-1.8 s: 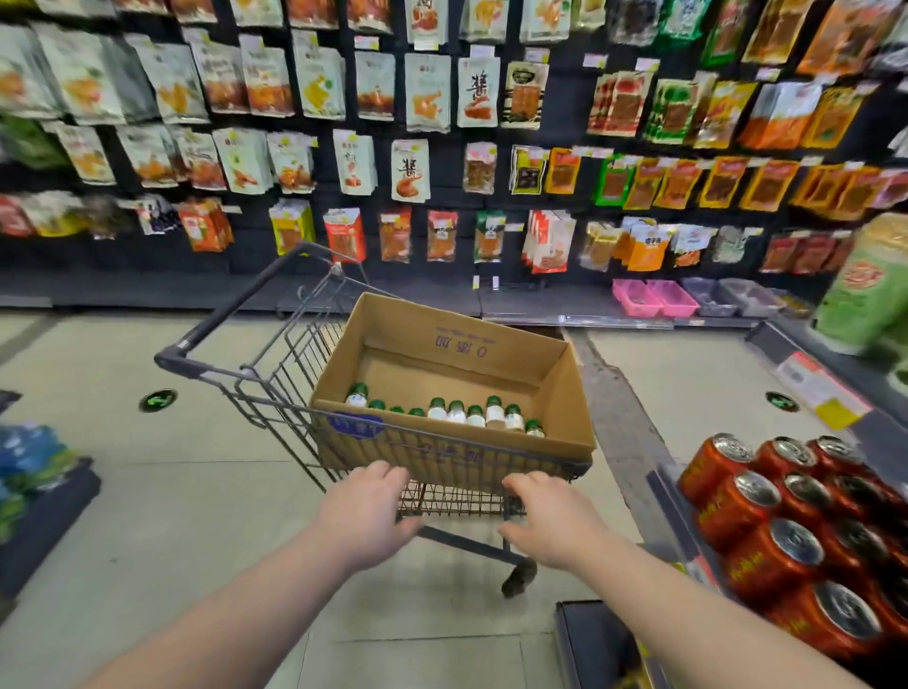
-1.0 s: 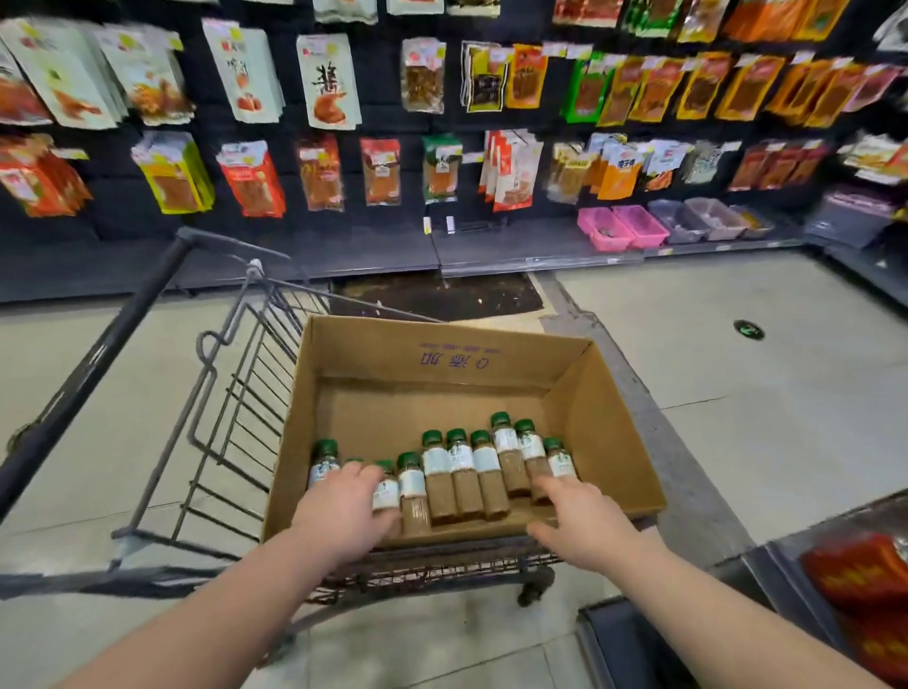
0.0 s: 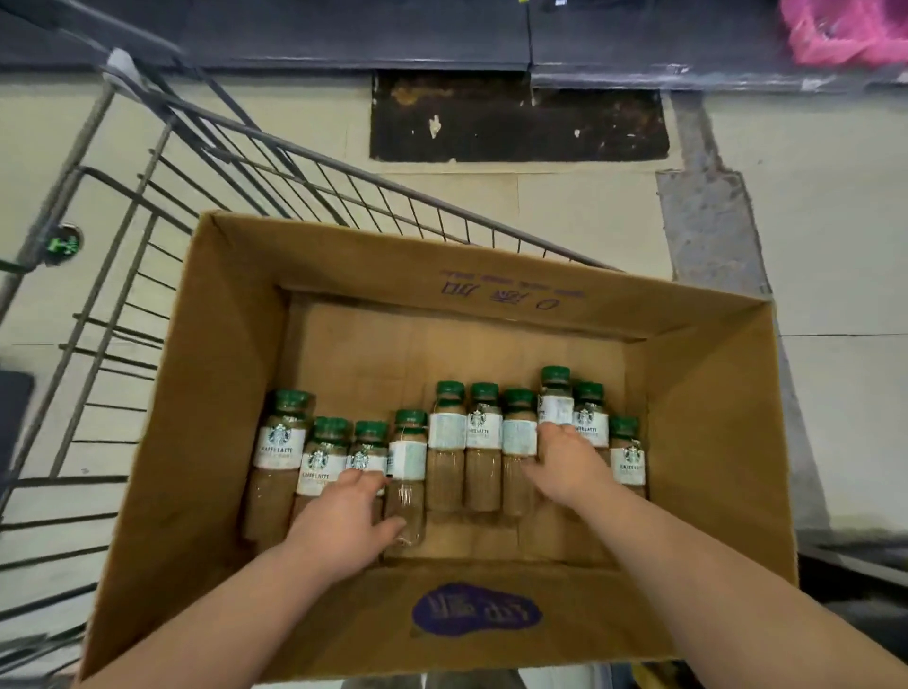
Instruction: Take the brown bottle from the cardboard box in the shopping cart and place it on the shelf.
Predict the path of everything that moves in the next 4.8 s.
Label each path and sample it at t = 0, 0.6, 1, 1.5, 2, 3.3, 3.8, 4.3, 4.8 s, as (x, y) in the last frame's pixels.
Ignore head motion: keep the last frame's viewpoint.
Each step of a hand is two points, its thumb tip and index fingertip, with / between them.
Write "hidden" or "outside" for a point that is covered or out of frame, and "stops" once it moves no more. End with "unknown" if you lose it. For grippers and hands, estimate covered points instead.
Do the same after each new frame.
brown Starbucks latte bottle with green cap: (447, 448) (447, 448) (446, 450) (451, 451) (453, 465) outside hidden hidden hidden
brown Starbucks latte bottle with green cap: (555, 416) (555, 416) (552, 428) (558, 432) (572, 458) hidden hidden hidden hidden
left hand: (406, 513)/(385, 468) (455, 444)/(436, 403) (474, 429)/(423, 399) (476, 444)/(440, 411) (486, 448)/(460, 392) outside unknown
right hand: (521, 461)/(540, 426) (527, 413)/(571, 393) (532, 409)/(568, 389) (537, 427)/(566, 396) (550, 435)/(588, 390) unknown

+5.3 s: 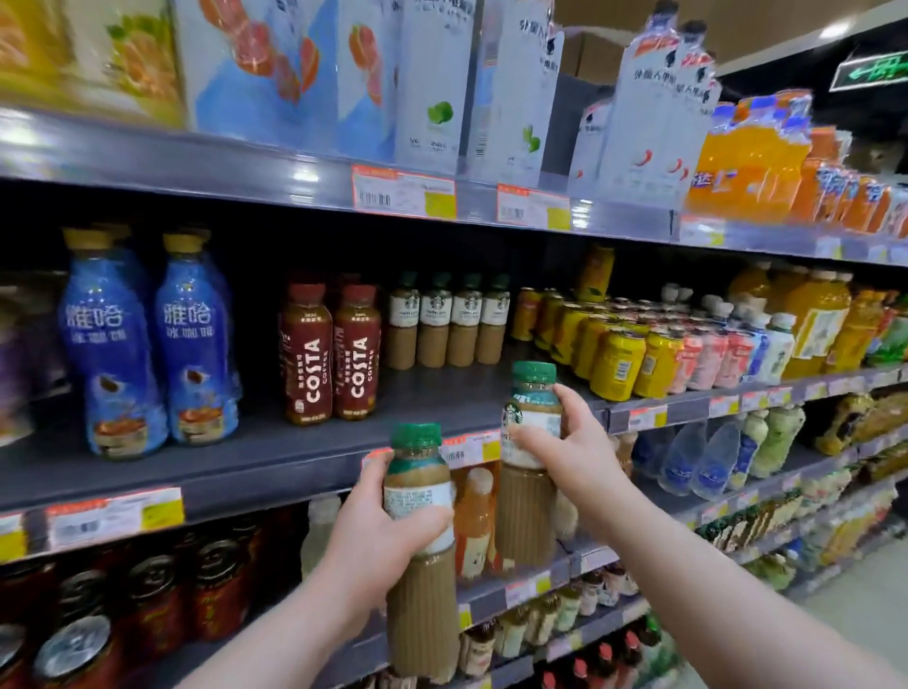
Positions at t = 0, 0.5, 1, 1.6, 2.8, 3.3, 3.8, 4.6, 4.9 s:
brown Starbucks latte bottle with green cap: (420, 551) (430, 416) (458, 396) (465, 344) (440, 332) (442, 332) stops
brown Starbucks latte bottle with green cap: (529, 466) (458, 328) (439, 326) (457, 287) (457, 287) (432, 310) (428, 317) (424, 333) (424, 333)
left hand: (454, 517)/(430, 462) (437, 400)/(407, 365) (457, 383)/(425, 352) (475, 344)/(455, 303) (454, 393)/(428, 362) (421, 356)/(400, 338) (432, 358)/(401, 337) (402, 444)/(364, 407) outside
right hand: (513, 422)/(542, 376) (425, 327)/(438, 300) (403, 337)/(411, 305) (477, 355)/(444, 332) (434, 357)/(438, 329) (437, 356)/(440, 332) (440, 355)/(440, 328) (407, 431)/(388, 403) (202, 684)/(167, 619)

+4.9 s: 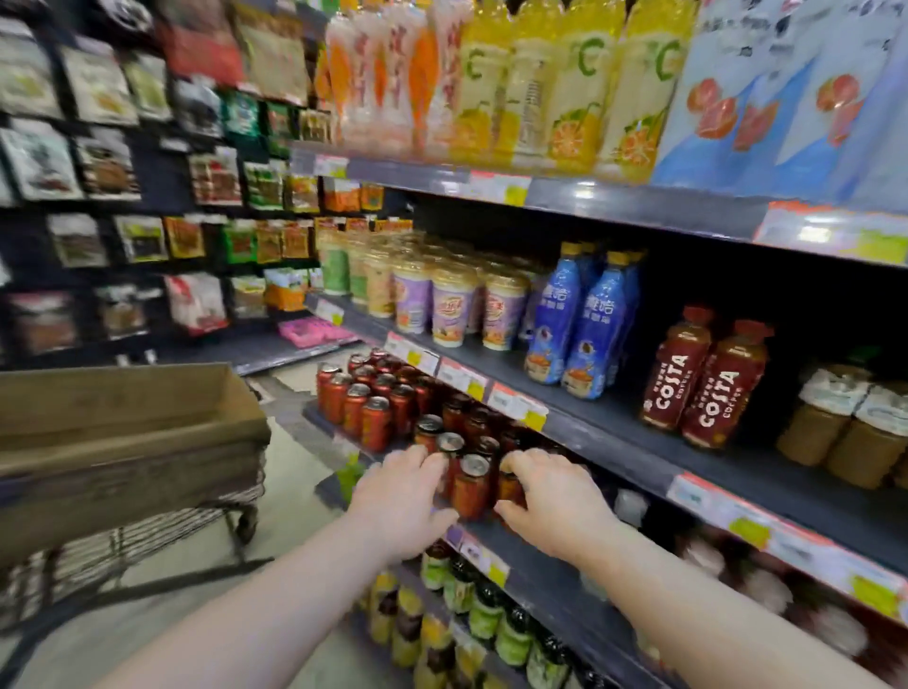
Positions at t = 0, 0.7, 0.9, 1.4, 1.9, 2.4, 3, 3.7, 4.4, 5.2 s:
brown Starbucks latte bottle with green cap: hidden hidden hidden (32, 476) (32, 476) (32, 476) (32, 476) (34, 499) (24, 507) (36, 412)
brown Starbucks latte bottle with green cap: hidden hidden hidden (66, 478) (66, 478) (66, 478) (66, 478) (64, 496) (61, 497) (85, 409)
left hand: (460, 506)/(445, 455) (74, 575)/(59, 531) (65, 534)/(44, 503) (95, 453)/(71, 441) (62, 424)/(48, 413) (28, 436)/(17, 433) (42, 482)/(18, 491) (51, 499)/(24, 518) (48, 507)/(20, 523) (58, 419)/(41, 418)
right hand: (492, 492)/(497, 454) (139, 548)/(149, 508) (121, 508)/(130, 479) (137, 442)/(135, 427) (123, 411)/(131, 402) (104, 425)/(117, 420) (79, 480)/(91, 480) (65, 501)/(80, 499) (41, 510)/(70, 497) (75, 417)/(113, 405)

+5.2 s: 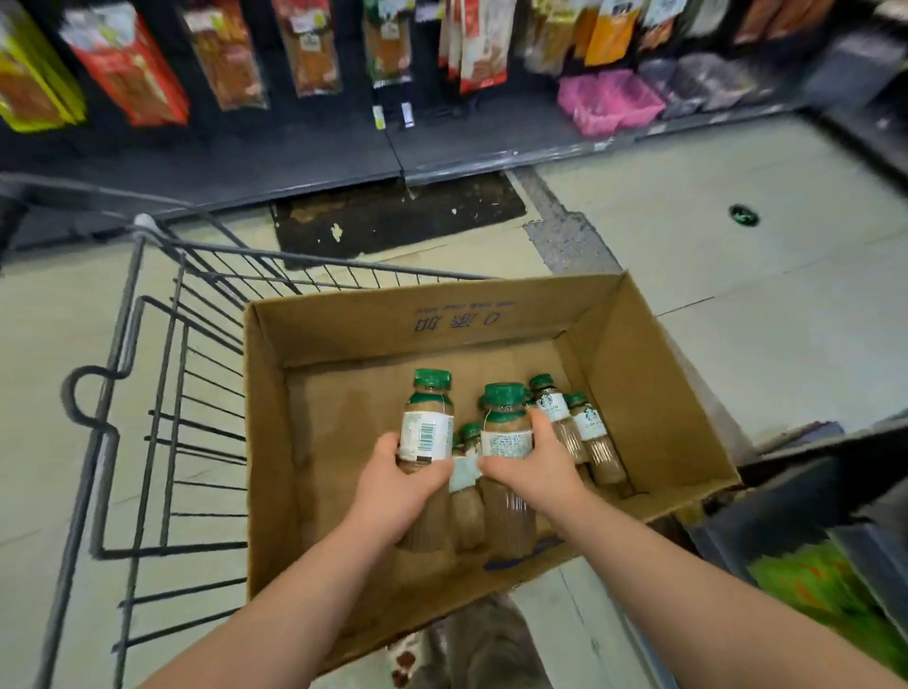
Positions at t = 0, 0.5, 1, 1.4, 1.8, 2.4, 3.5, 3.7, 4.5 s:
brown Starbucks latte bottle with green cap: (427, 455) (589, 507) outside hidden hidden hidden hidden hidden hidden
brown Starbucks latte bottle with green cap: (506, 469) (673, 563) outside hidden hidden hidden hidden hidden hidden
left hand: (452, 459)/(419, 432) (612, 520)/(583, 466) outside unknown
right hand: (477, 457)/(514, 404) (634, 524)/(691, 473) outside unknown

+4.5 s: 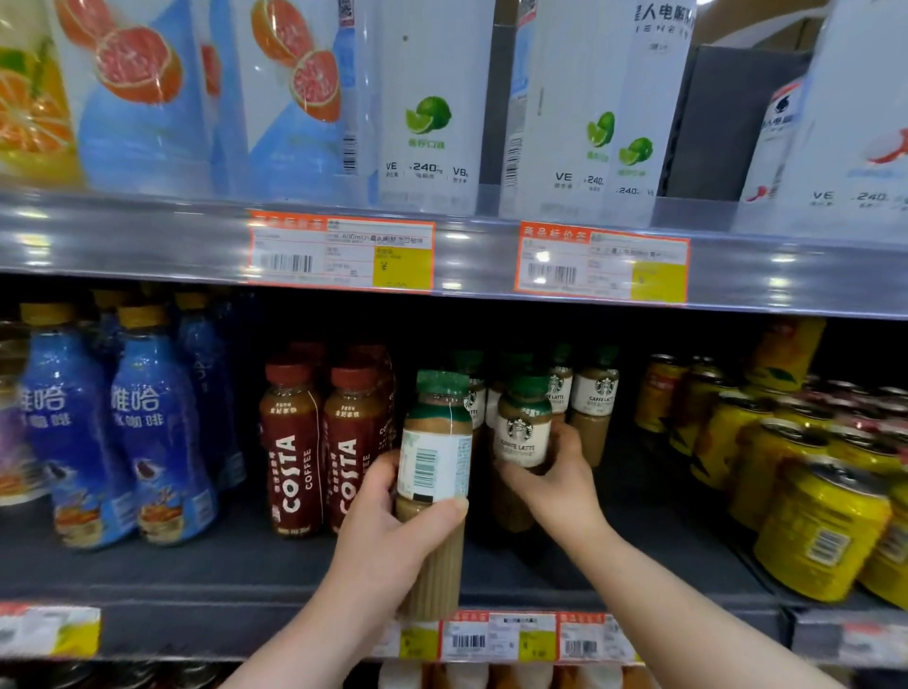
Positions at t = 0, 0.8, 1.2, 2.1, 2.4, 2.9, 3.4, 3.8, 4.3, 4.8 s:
brown Starbucks latte bottle with green cap: (434, 492) (456, 446) (455, 446) (462, 439) (464, 439) (464, 434) (471, 443) (471, 443) hidden hidden
left hand: (462, 502)/(440, 458) (478, 470)/(452, 411) (474, 491)/(452, 424) (478, 484)/(449, 433) (480, 485)/(451, 434) (482, 484)/(444, 438) (439, 552)/(409, 475) outside unknown
right hand: (497, 459)/(534, 419) (490, 486)/(519, 440) (488, 486)/(517, 440) (485, 497)/(514, 438) (490, 496)/(518, 438) (489, 494)/(521, 440) (446, 533)/(442, 483) outside unknown

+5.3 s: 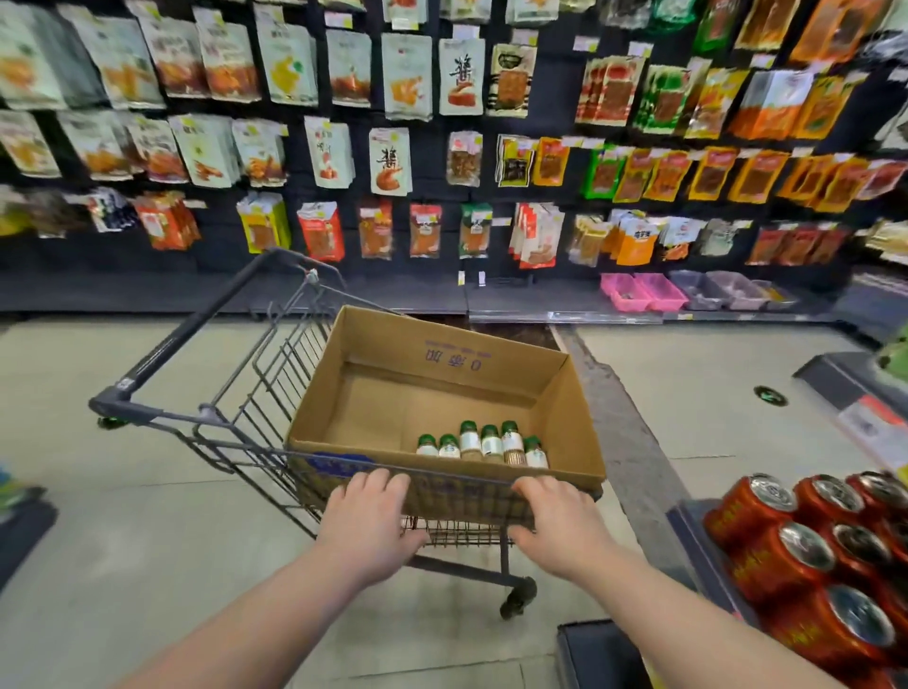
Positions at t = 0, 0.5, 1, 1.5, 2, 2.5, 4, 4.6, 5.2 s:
brown Starbucks latte bottle with green cap: (427, 446) (427, 446) (427, 446) (427, 446) (427, 446) (421, 454) (457, 350) (561, 466) hidden
brown Starbucks latte bottle with green cap: (470, 440) (470, 440) (470, 440) (470, 440) (470, 440) (458, 449) (504, 377) (608, 538) hidden
left hand: (434, 522)/(411, 467) (419, 411)/(411, 384) (420, 407)/(413, 392) (425, 433)/(412, 420) (435, 460)/(415, 457) (431, 471)/(408, 471) (474, 374)/(471, 364) (584, 502)/(600, 474) unknown
right hand: (507, 518)/(509, 481) (498, 424)/(508, 407) (492, 429)/(506, 422) (480, 435)/(484, 429) (463, 449)/(478, 442) (452, 459)/(468, 454) (497, 383)/(525, 384) (603, 536)/(656, 556) unknown

